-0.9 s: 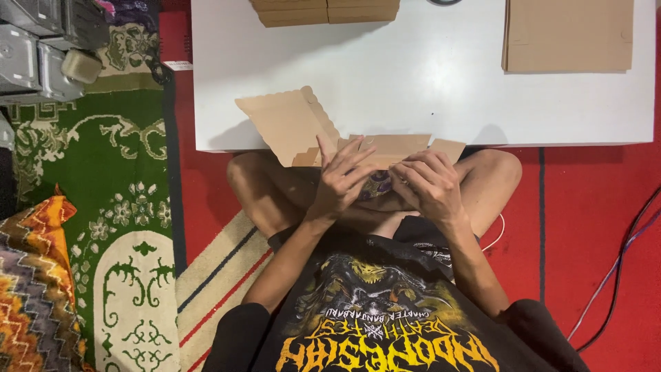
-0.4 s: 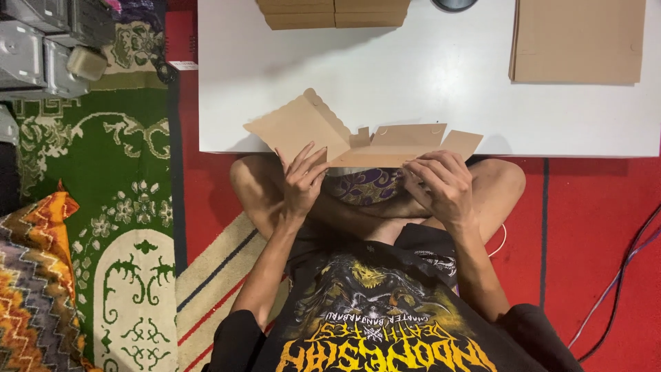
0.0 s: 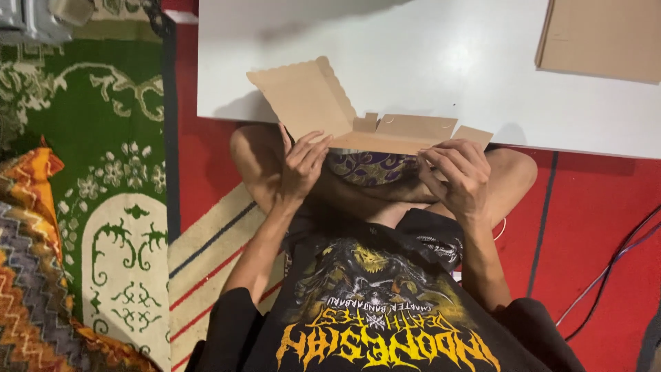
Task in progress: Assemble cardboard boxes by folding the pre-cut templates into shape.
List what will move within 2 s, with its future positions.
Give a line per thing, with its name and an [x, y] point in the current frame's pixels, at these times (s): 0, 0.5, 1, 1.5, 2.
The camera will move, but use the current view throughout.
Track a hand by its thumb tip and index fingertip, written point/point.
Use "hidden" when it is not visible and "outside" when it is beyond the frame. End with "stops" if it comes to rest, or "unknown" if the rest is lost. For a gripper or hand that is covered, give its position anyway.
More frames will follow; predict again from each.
left hand: [327, 147]/[332, 137] [354, 163]/[343, 140] [382, 151]/[383, 150] [332, 145]/[338, 142] [314, 144]/[309, 133]

